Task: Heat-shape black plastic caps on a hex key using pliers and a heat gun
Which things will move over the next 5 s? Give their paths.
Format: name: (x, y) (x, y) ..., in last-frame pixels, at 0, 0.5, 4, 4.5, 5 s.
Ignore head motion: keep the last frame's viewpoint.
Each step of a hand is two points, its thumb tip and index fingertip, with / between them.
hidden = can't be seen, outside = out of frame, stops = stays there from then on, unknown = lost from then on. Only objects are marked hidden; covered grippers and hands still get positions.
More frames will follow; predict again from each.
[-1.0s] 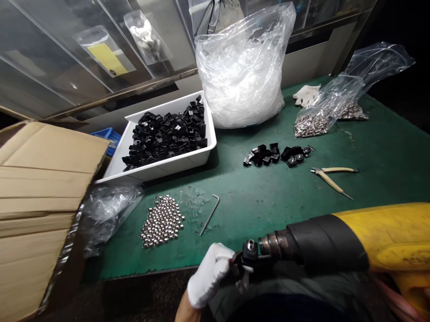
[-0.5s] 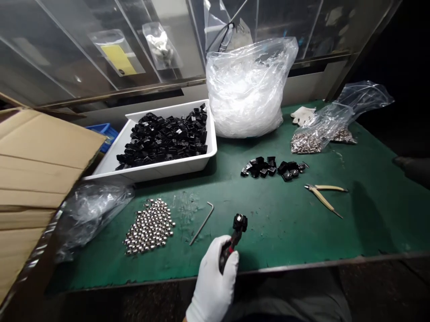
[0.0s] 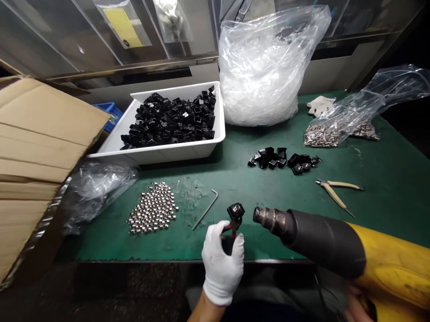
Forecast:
red and black pliers: (232, 236) (235, 235) (192, 253) (193, 268) (260, 243)
black plastic cap: (236, 212) (241, 214) (192, 223) (202, 231) (262, 211)
small metal sleeve: (235, 208) (241, 212) (188, 218) (201, 221) (262, 202)
left hand: (237, 235)/(229, 223) (240, 237)/(229, 224) (180, 256)/(205, 251) (183, 257)/(206, 268) (233, 241)/(227, 261)

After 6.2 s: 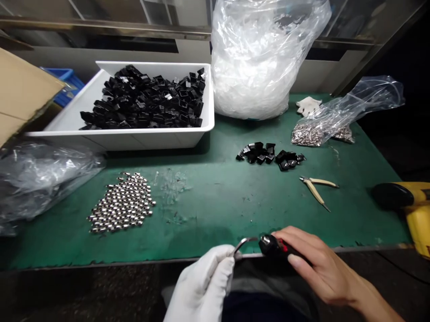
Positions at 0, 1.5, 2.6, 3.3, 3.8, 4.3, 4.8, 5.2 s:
red and black pliers: (285, 249) (277, 254) (286, 266) (279, 268) (274, 271) (269, 268) (274, 265) (282, 253)
black plastic cap: (267, 243) (247, 237) (261, 252) (258, 245) (257, 244) (256, 240) (257, 238) (260, 231)
silver hex key: (238, 247) (232, 241) (245, 248) (245, 248) (245, 250) (244, 246) (247, 240) (249, 235)
small metal sleeve: (262, 239) (242, 234) (255, 247) (255, 244) (254, 244) (253, 240) (253, 238) (256, 230)
left hand: (233, 262)/(233, 255) (232, 250)/(235, 260) (239, 257)/(245, 267) (239, 258)/(244, 273) (239, 262)/(247, 276) (242, 260)/(250, 271) unknown
right hand: (292, 260)/(274, 241) (289, 260)/(273, 251) (295, 274)/(280, 269) (285, 280)/(277, 291) (277, 278)/(266, 291) (272, 275)/(261, 292) (272, 275)/(267, 282) (280, 260)/(286, 274)

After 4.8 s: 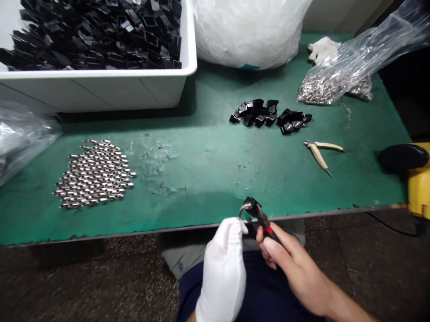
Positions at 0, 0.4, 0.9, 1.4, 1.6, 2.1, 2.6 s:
red and black pliers: (268, 231) (277, 219) (281, 215) (283, 211) (283, 211) (281, 207) (279, 216)
silver hex key: (240, 209) (242, 204) (244, 201) (244, 197) (244, 197) (242, 194) (237, 201)
small metal sleeve: (247, 206) (250, 198) (252, 200) (252, 197) (253, 197) (252, 195) (247, 199)
right hand: (266, 240)/(260, 246) (275, 226)/(280, 238) (287, 225)/(290, 229) (293, 223)/(296, 224) (296, 223)/(296, 222) (293, 219)/(295, 218) (281, 229)/(275, 222)

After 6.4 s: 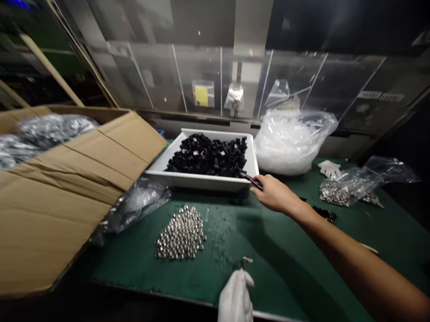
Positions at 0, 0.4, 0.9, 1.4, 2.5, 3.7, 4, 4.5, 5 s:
red and black pliers: (254, 182) (316, 263) (333, 295) (325, 295) (334, 301) (306, 287) (299, 284) (295, 285) (298, 288)
silver hex key: (243, 266) (272, 277) (294, 284) (297, 289) hidden (272, 252) stops
small metal sleeve: (249, 259) (276, 271) (302, 280) (298, 279) hidden (287, 263) (283, 262) (281, 265) (283, 266)
left hand: (242, 268)/(252, 289) (270, 279)/(279, 302) (298, 287)/(304, 313) (299, 294)/(303, 318) unknown
right hand: (252, 189)/(253, 184) (309, 275)/(304, 267) (340, 314)/(322, 282) (337, 313)/(318, 273) (344, 321)/(324, 282) (310, 285)/(300, 295) (306, 285)/(297, 297) (302, 286)/(292, 296) (304, 288)/(293, 296)

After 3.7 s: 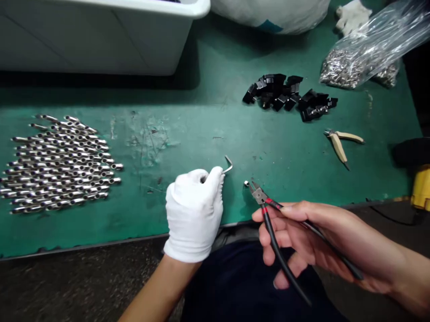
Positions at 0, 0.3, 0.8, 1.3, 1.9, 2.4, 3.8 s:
red and black pliers: (270, 209) (261, 207) (255, 207) (258, 208) (264, 210) stops
right hand: (277, 205)/(260, 222) (271, 206)/(255, 225) (265, 207)/(249, 221) (267, 208)/(250, 219) (272, 210)/(258, 223) (274, 209)/(255, 224) (276, 209)/(253, 217)

